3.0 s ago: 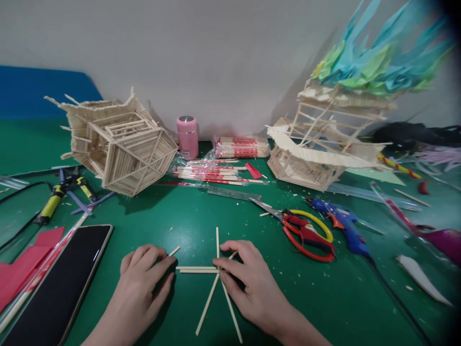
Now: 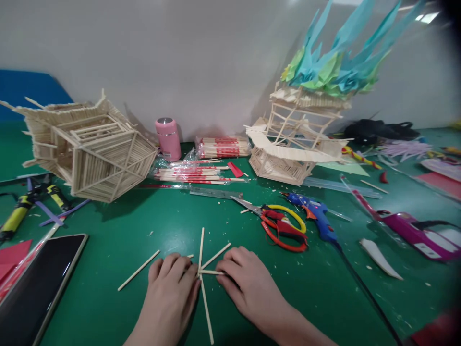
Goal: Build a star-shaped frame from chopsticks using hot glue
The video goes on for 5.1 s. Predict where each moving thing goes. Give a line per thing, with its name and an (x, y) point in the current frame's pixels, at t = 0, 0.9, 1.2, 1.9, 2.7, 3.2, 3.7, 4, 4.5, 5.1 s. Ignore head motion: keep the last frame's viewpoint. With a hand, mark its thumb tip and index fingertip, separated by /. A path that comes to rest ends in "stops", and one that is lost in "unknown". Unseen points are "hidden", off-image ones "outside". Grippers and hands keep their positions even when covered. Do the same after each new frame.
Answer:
six-spoke chopstick star frame: (200, 271) (197, 284) (201, 290) (202, 302) (207, 285) (200, 289) stops
short chopstick piece: (187, 257) (187, 257) (187, 257) (187, 257) (187, 257) (187, 257) (168, 266) (164, 270) stops
short chopstick piece: (139, 270) (139, 270) (139, 270) (139, 270) (139, 270) (139, 270) (139, 270) (139, 270) (128, 279) (170, 298)
left hand: (194, 276)/(200, 270) (198, 282)/(199, 304) (208, 292)/(206, 316) (216, 299)/(200, 331) (180, 288)/(183, 273) (144, 290)/(142, 283) (154, 269)/(162, 264) (151, 272)/(153, 281) (125, 275)/(126, 284) (160, 286)/(161, 303)
right hand: (221, 273)/(218, 276) (221, 276)/(218, 283) (222, 280)/(222, 292) (221, 287)/(226, 307) (221, 276)/(222, 290) (235, 274)/(225, 265) (238, 276)/(228, 269) stops

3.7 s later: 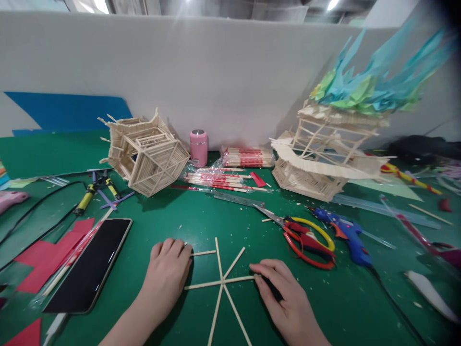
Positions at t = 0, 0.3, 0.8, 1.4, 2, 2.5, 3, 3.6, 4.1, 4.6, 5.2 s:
short chopstick piece: (200, 254) (193, 258) (189, 260) stops
short chopstick piece: (178, 248) (178, 248) (172, 255) (204, 275) (204, 276) (199, 276) (198, 279) (200, 278) (203, 278) (206, 276) (202, 280)
left hand: (184, 257)/(189, 254) (181, 259)/(181, 268) (161, 257)/(161, 265) (189, 272)/(188, 287) (186, 273)/(193, 282) (183, 290)/(187, 281) (185, 288)/(187, 288) (185, 292)/(187, 290) (186, 294)/(187, 288) (188, 291)/(189, 288) (181, 295)/(185, 283)
right hand: (259, 277)/(250, 269) (259, 278)/(249, 270) (258, 277)/(249, 271) (259, 277)/(250, 271) (259, 277)/(249, 270) (230, 292)/(215, 280) (225, 291)/(214, 281) (229, 292)/(218, 277) (260, 284)/(249, 272) (263, 284)/(254, 278) (261, 283)/(253, 276)

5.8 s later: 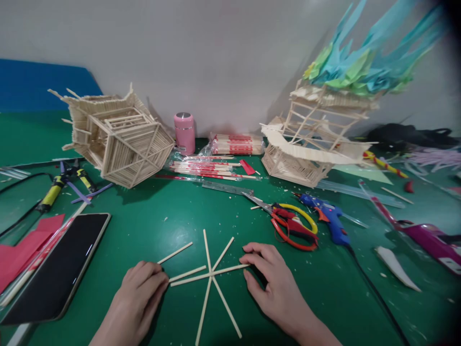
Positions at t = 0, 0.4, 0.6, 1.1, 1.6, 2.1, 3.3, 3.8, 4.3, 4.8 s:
short chopstick piece: (187, 274) (222, 284) (236, 289) (236, 277) (229, 271) (234, 272) stops
left hand: (164, 284)/(170, 282) (194, 294)/(201, 290) (218, 293)/(225, 296) (206, 275)/(216, 271) (208, 278)/(221, 271) (211, 281)/(221, 276) (205, 281)/(221, 273) (203, 284)/(222, 273) (208, 287)/(222, 276) (208, 286)/(224, 276)
right hand: (250, 270)/(241, 265) (249, 282)/(242, 262) (242, 293)/(234, 284) (245, 273)/(240, 280) (236, 269)/(230, 268) (251, 267)/(247, 261) (252, 273)/(257, 277) (251, 275)/(257, 279) (252, 275)/(257, 276) (252, 275)/(252, 272)

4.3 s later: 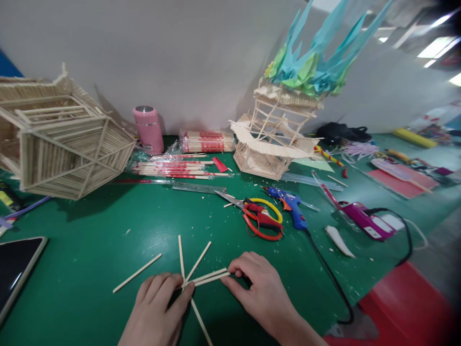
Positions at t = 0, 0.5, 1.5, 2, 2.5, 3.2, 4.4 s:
left hand: (178, 303)/(195, 285) (178, 302)/(196, 285) (176, 300)/(197, 285) (170, 297)/(187, 285) (179, 294)/(190, 292) (181, 294)/(191, 291) (188, 299)/(196, 288)

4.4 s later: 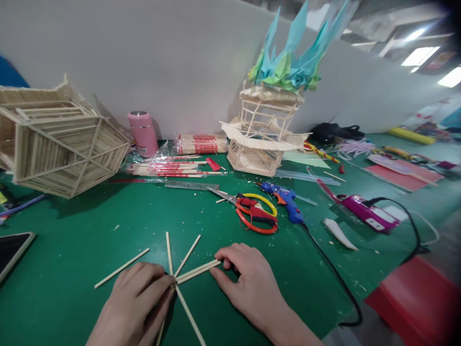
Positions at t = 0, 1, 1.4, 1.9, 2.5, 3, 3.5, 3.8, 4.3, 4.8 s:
short chopstick piece: (122, 268) (122, 268) (140, 254) (140, 253) (137, 251) (124, 256) (100, 261) (77, 265) stops
short chopstick piece: (199, 272) (200, 272) (200, 274) (203, 278) (203, 260) (213, 239) (168, 252) (153, 251) (127, 248) (115, 245)
left hand: (172, 290)/(182, 279) (182, 253)/(183, 257) (139, 258)/(140, 261) (137, 255)/(138, 260) (135, 252)/(135, 261) (122, 257)/(124, 267) (126, 264)/(136, 251) (156, 280)/(167, 268) (122, 256)/(131, 251) (109, 255)/(121, 247)
right hand: (216, 268)/(216, 264) (219, 267)/(218, 266) (221, 268)/(223, 276) (223, 272)/(227, 283) (223, 254)/(225, 264) (229, 243)/(234, 255) (187, 250)/(192, 259) (161, 269)/(168, 277) (260, 207)/(258, 200) (256, 214)/(256, 209)

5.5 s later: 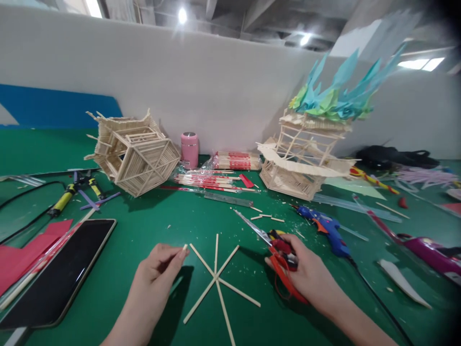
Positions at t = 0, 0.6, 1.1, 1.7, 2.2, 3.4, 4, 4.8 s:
short chopstick piece: (183, 250) (199, 266) (197, 265) (201, 264) (204, 262) (205, 261) stops
red and yellow scissors: (279, 252) (270, 253) stops
left hand: (189, 251)/(189, 260) (202, 249)/(197, 264) (181, 260)/(186, 257) (199, 271)/(207, 267) (206, 271)/(209, 265) (209, 271)/(211, 267) (211, 269)/(215, 265) (211, 269)/(213, 263)

